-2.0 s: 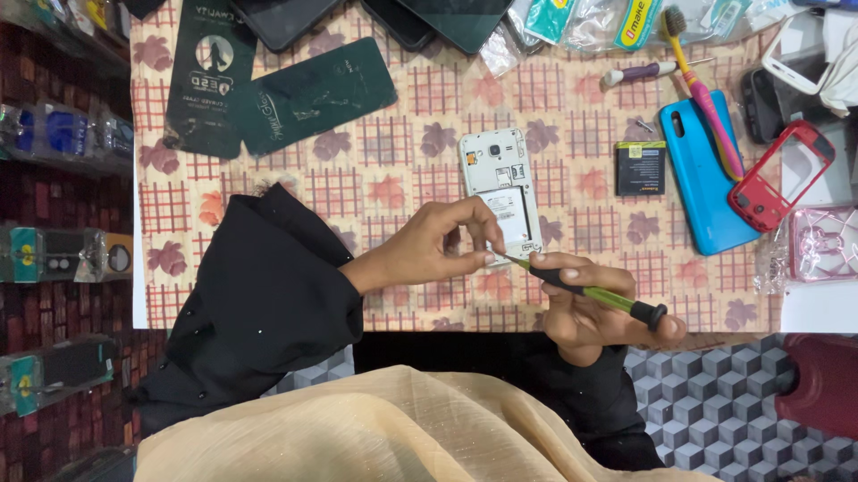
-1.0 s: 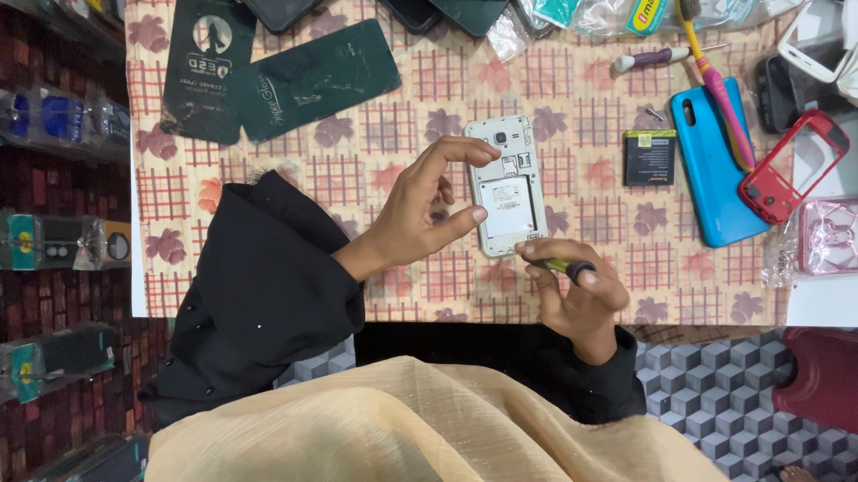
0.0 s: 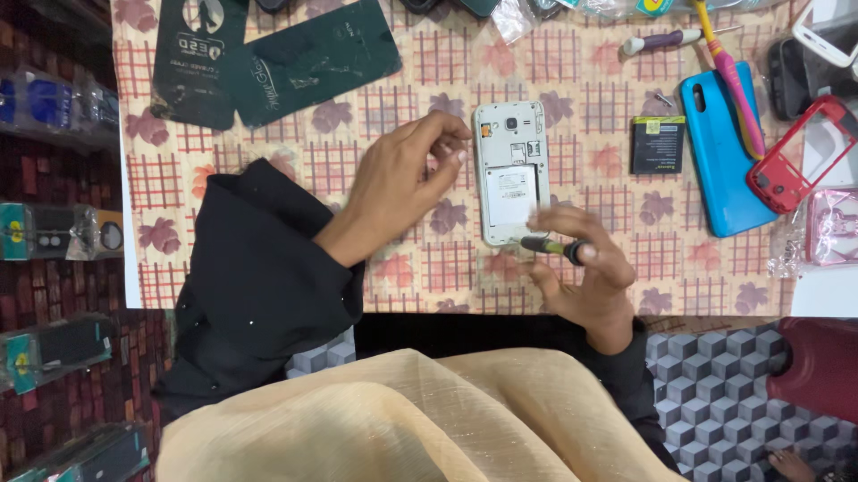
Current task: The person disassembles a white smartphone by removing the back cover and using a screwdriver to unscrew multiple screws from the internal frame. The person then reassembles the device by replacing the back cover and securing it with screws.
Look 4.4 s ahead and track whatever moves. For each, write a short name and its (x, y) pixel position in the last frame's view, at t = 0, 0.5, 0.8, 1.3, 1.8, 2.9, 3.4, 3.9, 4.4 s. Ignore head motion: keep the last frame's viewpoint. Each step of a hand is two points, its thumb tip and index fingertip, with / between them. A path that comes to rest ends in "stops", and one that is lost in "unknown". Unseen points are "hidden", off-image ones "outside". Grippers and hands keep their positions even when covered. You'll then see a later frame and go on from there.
green and black screwdriver: (551, 246) (557, 257) (554, 252) (554, 243) (554, 226) (550, 251) (593, 266) (591, 271) (586, 276)
left hand: (459, 153)/(462, 135) (420, 173)/(433, 159) (430, 169)/(431, 158) (447, 162)/(438, 151) (458, 172)/(461, 158) (470, 191)/(477, 181) (492, 242)/(499, 229) (494, 245)/(496, 231) (496, 250)/(495, 236)
right hand: (525, 256)/(571, 249) (535, 248)/(598, 253) (533, 247)/(598, 248) (527, 250)/(583, 239) (528, 245)/(584, 224) (524, 248)/(578, 241) (553, 244)/(650, 266) (540, 256)/(645, 276) (549, 286)/(637, 286)

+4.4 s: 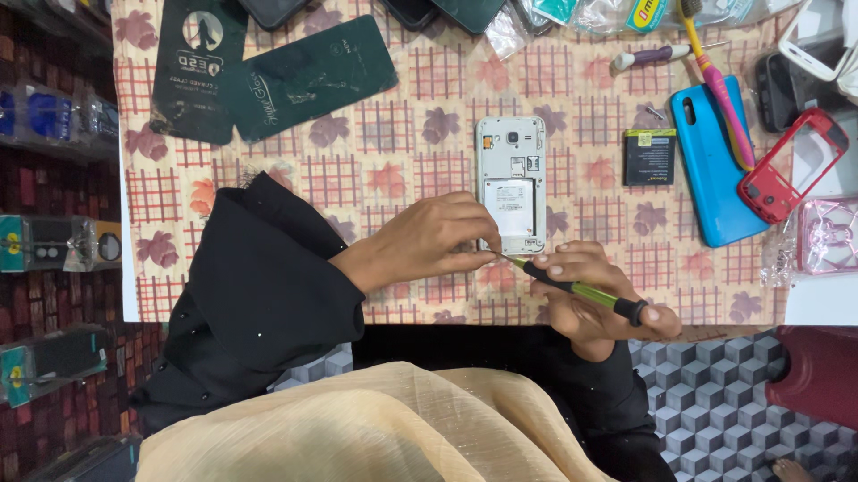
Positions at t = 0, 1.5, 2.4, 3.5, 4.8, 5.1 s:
green and black screwdriver: (578, 288) (553, 303) (580, 288) (596, 291) (570, 302) (569, 296)
left hand: (489, 261)/(488, 248) (492, 267)/(486, 251) (495, 256)/(482, 221) (495, 269)/(507, 242) (491, 263)/(492, 248) (490, 263)/(494, 248)
right hand: (541, 297)/(627, 298) (510, 300)/(585, 334) (542, 270)/(619, 302) (560, 274)/(656, 311) (616, 329)/(574, 292) (636, 327)/(558, 288)

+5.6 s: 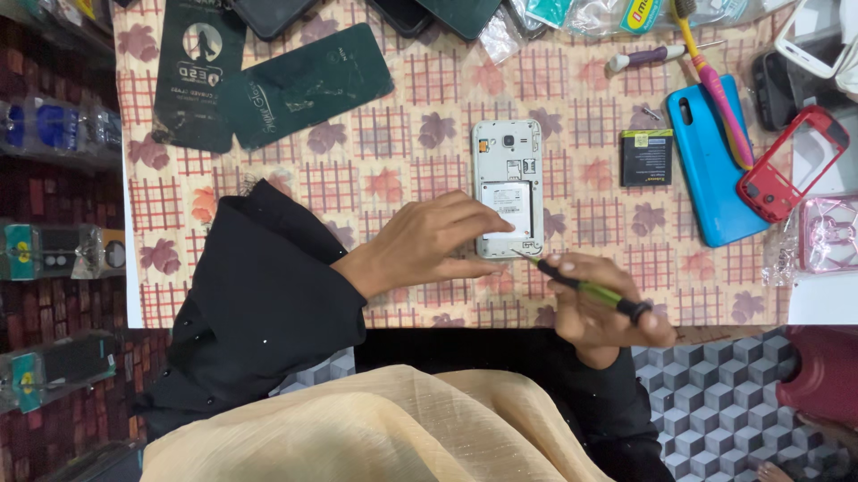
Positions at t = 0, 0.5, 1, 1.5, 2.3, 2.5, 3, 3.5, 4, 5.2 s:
green and black screwdriver: (587, 288) (586, 279) (574, 272) (554, 261) (564, 259) (560, 268) (559, 266) (565, 257) (564, 270) (571, 267)
left hand: (496, 272)/(502, 232) (489, 246)/(493, 215) (490, 244)/(491, 215) (472, 193)/(468, 180) (426, 207)/(426, 200) (427, 201)/(421, 196) (451, 211)/(443, 196) (461, 215)/(454, 198) (465, 217)/(464, 206) (473, 241)/(473, 220)
right hand: (605, 315)/(596, 280) (553, 270)/(628, 292) (540, 267)/(604, 278) (539, 265)/(572, 252) (548, 268)/(599, 261) (542, 258)/(585, 252) (536, 265)/(588, 260) (549, 263)/(599, 256) (546, 273)/(599, 285) (544, 270)/(614, 278)

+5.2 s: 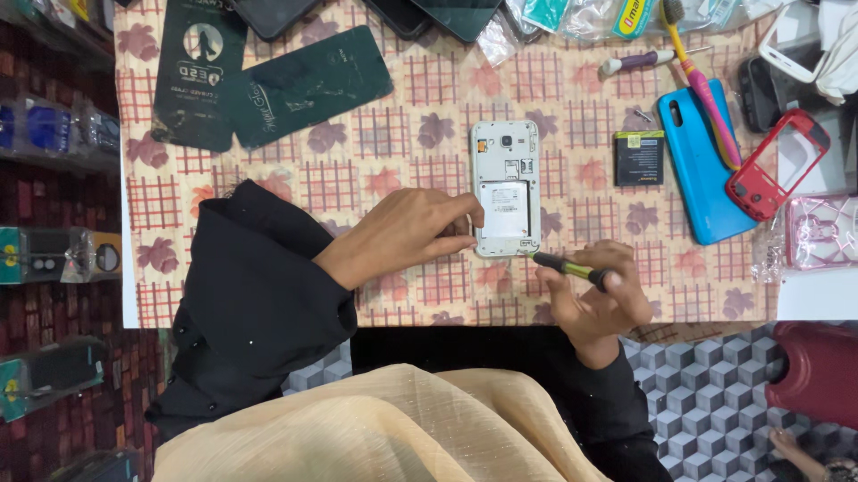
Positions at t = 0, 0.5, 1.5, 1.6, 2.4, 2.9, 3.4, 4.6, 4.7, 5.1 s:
green and black screwdriver: (568, 268) (582, 298) (583, 305) (583, 305) (586, 298) (579, 302) (571, 303) (556, 286) (555, 293) (581, 284)
left hand: (472, 244)/(472, 223) (485, 261)/(489, 242) (492, 268)/(499, 245) (493, 268)/(500, 244) (487, 268)/(512, 207) (484, 270)/(514, 219) (484, 272)/(516, 225) (483, 276)/(509, 241) (484, 273)/(508, 241) (495, 279)/(515, 196)
right hand: (542, 272)/(611, 278) (564, 301)/(658, 316) (569, 292)/(651, 321) (570, 293)/(653, 320) (575, 284)/(654, 314) (567, 294)/(647, 316) (558, 295)/(631, 323) (520, 278)/(605, 298) (518, 279)/(600, 302) (546, 270)/(628, 298)

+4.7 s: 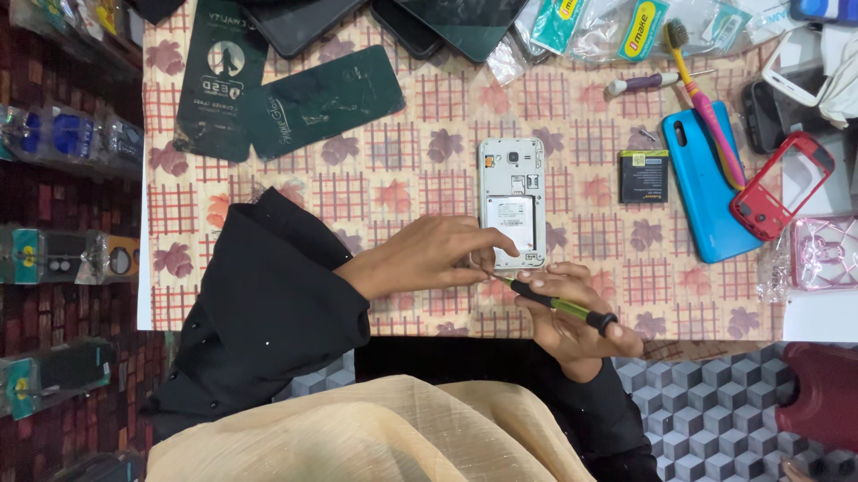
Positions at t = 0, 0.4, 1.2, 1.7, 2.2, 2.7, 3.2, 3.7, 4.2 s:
green and black screwdriver: (555, 303) (581, 294) (596, 279) (584, 258) (581, 265) (588, 267) (584, 253) (578, 264) (576, 256)
left hand: (486, 282)/(509, 250) (496, 288)/(517, 207) (483, 239)/(488, 167) (467, 212)/(478, 173) (426, 242)/(434, 224) (434, 237)/(432, 228) (458, 228)/(452, 216) (462, 232)/(462, 216) (463, 230)/(466, 215)
right hand: (519, 288)/(599, 312) (547, 280)/(627, 308) (567, 270)/(639, 287) (562, 256)/(619, 247) (553, 277)/(617, 264) (563, 271)/(627, 267) (551, 261)/(619, 249) (556, 263)/(619, 260) (554, 260)/(609, 252)

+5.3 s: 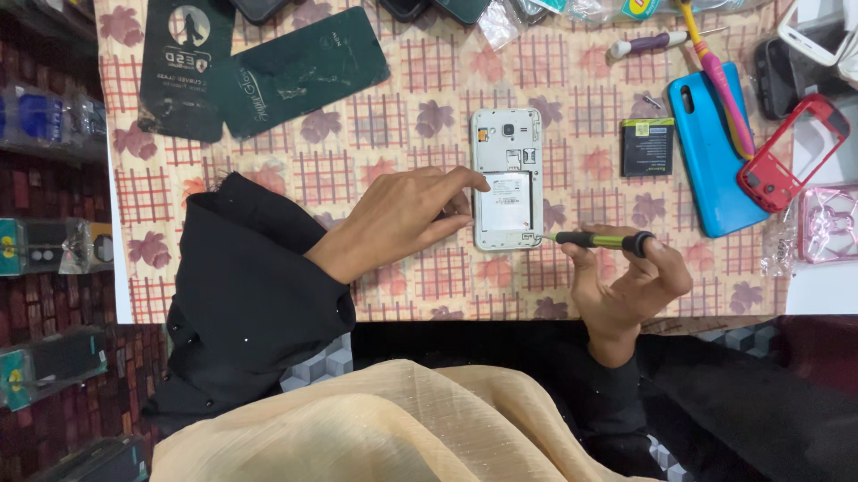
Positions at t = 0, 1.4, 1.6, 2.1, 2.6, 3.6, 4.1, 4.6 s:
green and black screwdriver: (597, 241) (586, 278) (579, 273) (547, 260) (520, 243) (517, 247) (516, 257) (527, 252)
left hand: (467, 221)/(478, 187) (490, 256)/(512, 198) (491, 232)/(508, 166) (487, 206)/(492, 150) (486, 201)/(491, 148) (484, 194)/(490, 139) (487, 198)/(492, 146) (447, 157)/(447, 122)
right hand: (572, 237)/(649, 236) (557, 266)/(650, 289) (554, 258)/(636, 283) (527, 254)/(583, 265) (499, 253)/(539, 240) (498, 263)/(537, 246) (484, 266)/(522, 259) (499, 257)/(548, 246)

